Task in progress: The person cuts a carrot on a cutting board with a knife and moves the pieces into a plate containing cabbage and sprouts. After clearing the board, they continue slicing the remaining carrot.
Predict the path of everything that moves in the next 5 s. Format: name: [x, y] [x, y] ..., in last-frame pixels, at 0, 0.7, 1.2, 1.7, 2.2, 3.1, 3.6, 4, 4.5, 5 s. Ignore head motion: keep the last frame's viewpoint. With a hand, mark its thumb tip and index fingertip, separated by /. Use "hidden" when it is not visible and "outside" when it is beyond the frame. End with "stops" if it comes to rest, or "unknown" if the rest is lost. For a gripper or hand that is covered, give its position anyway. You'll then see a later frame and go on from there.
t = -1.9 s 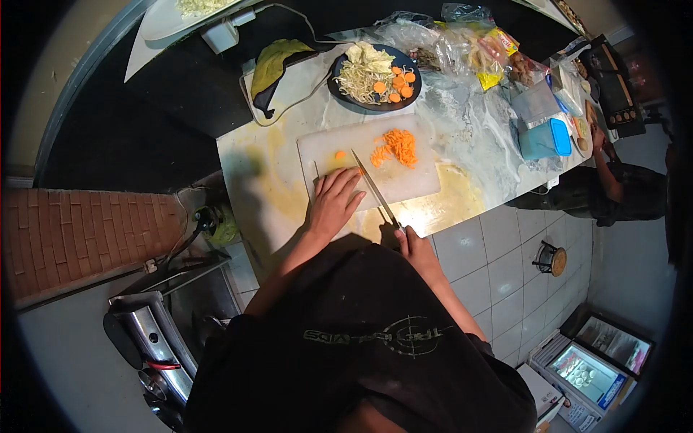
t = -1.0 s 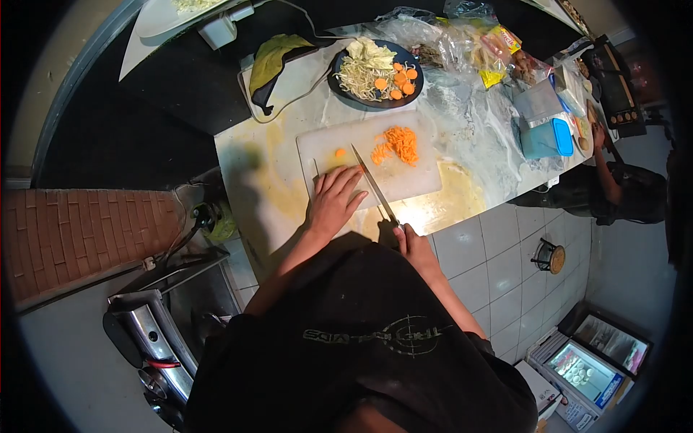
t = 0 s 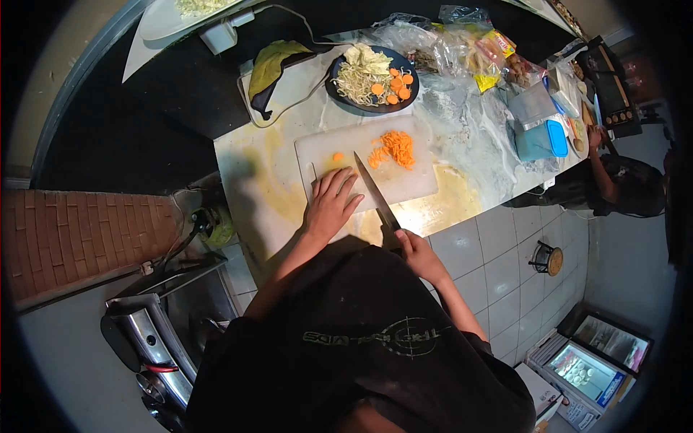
kitchen knife: [379, 199] [392, 194] [394, 187] [366, 190] stops
left hand: [360, 195]/[355, 173] [342, 174]/[337, 158] [342, 160]/[338, 141] [343, 169]/[343, 159] [341, 168]/[339, 160] stops
right hand: [397, 230]/[399, 238] [408, 228]/[420, 231] [406, 229]/[415, 236] [386, 222]/[392, 232] [385, 220]/[393, 228] [380, 222]/[391, 225] [387, 225]/[396, 230] [388, 222]/[398, 230] [384, 219]/[395, 224] [387, 218]/[395, 224]

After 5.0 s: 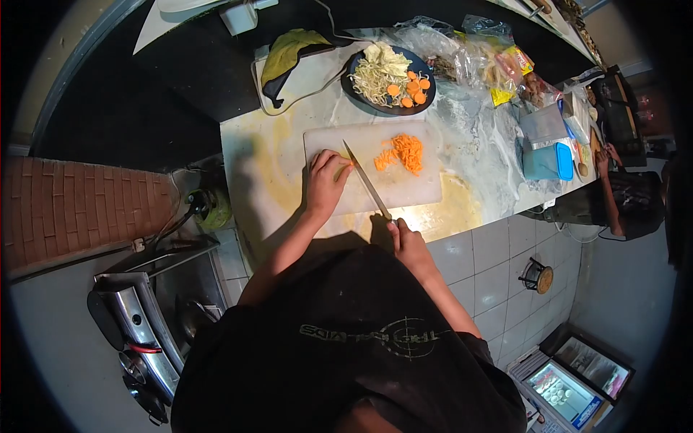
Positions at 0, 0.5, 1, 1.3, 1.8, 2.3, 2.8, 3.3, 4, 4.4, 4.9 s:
kitchen knife: [370, 186] [369, 187] [367, 187] [369, 192] [361, 200] [369, 194] [383, 193] [377, 197] stops
carrot slice: [352, 161] [352, 163] [352, 163] [349, 164] [340, 169] [340, 167] [340, 164] [335, 163] stops
left hand: [351, 165]/[346, 160] [351, 165]/[346, 161] [351, 166]/[347, 162] [346, 165]/[342, 161] [337, 172]/[331, 164] [345, 162]/[348, 161] [341, 166]/[344, 159] [355, 194]/[354, 177] stops
right hand: [390, 222]/[396, 227] [389, 223]/[396, 229] [382, 222]/[392, 227] [388, 231]/[398, 236] [386, 230]/[378, 236] [393, 227]/[393, 250] [399, 228]/[393, 242] [396, 232]/[399, 242] [393, 233]/[400, 239] [389, 233]/[399, 238] [395, 233]/[407, 237]

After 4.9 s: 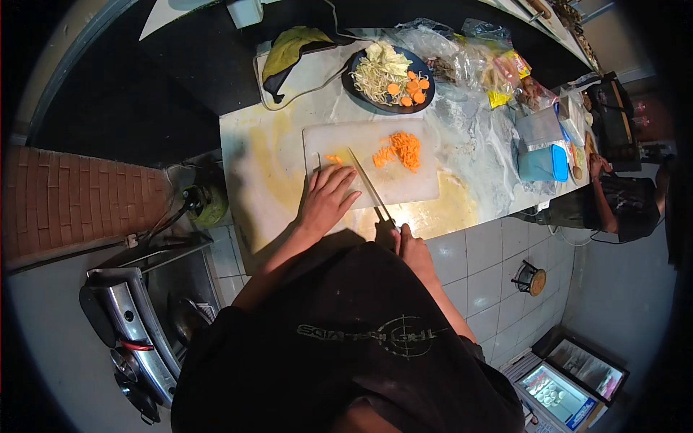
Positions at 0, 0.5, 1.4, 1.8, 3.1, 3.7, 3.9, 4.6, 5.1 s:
kitchen knife: [374, 192] [372, 192] [376, 191] [389, 196] [380, 193] [373, 188] stops
carrot slice: [334, 158] [334, 158] [340, 159] [344, 160] [345, 158] [352, 163] stops
left hand: [356, 192]/[353, 170] [356, 190]/[353, 170] [346, 176]/[346, 163] [361, 179]/[359, 162] [347, 152]/[351, 144] [357, 183]/[355, 165] stops
right hand: [393, 229]/[404, 233] [393, 229]/[402, 235] [396, 228]/[407, 228] [404, 226]/[418, 228] [401, 230]/[405, 237] [392, 224]/[394, 233] [391, 225]/[394, 233] unknown

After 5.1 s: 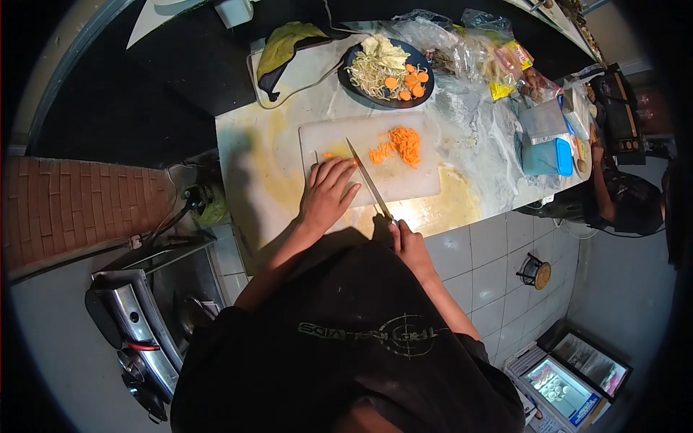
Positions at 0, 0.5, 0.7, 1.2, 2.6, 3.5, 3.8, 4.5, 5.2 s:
left hand: [355, 183]/[354, 163] [355, 183]/[354, 163] [355, 183]/[353, 163] [356, 182]/[354, 163] [345, 169]/[346, 159] [350, 179]/[349, 160] stops

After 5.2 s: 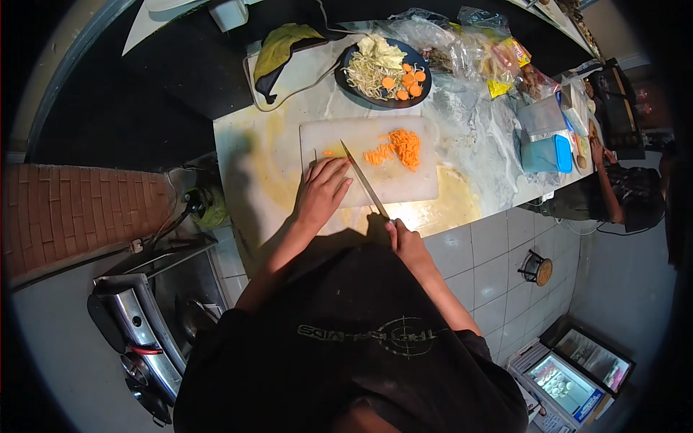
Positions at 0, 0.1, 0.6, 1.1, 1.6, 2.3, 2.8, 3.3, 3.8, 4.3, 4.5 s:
kitchen knife: [368, 185] [367, 186] [379, 183] [384, 185] [367, 187] [369, 186] [368, 187] [368, 188] [368, 186] [385, 182] [371, 189]
carrot slice: [348, 161] [348, 162] [329, 154] [332, 157] [343, 162] [350, 161] [351, 161] [350, 162] [352, 162] hidden hidden
left hand: [348, 179]/[347, 161] [349, 178]/[347, 161] [351, 180]/[353, 164] [328, 159]/[329, 150] [339, 176]/[342, 163] [355, 184]/[351, 162] [356, 186]/[351, 163] [354, 183]/[350, 163] [350, 178]/[349, 163] [326, 160]/[327, 155] [331, 138]/[332, 131]
right hand: [387, 222]/[394, 230] [385, 220]/[392, 230] [397, 224]/[405, 230] [402, 224]/[407, 231] [388, 223]/[394, 233] [387, 223]/[394, 232] [385, 222]/[390, 233] [385, 225]/[396, 229] [387, 225]/[394, 232] [399, 223]/[405, 231] [395, 226]/[399, 231]

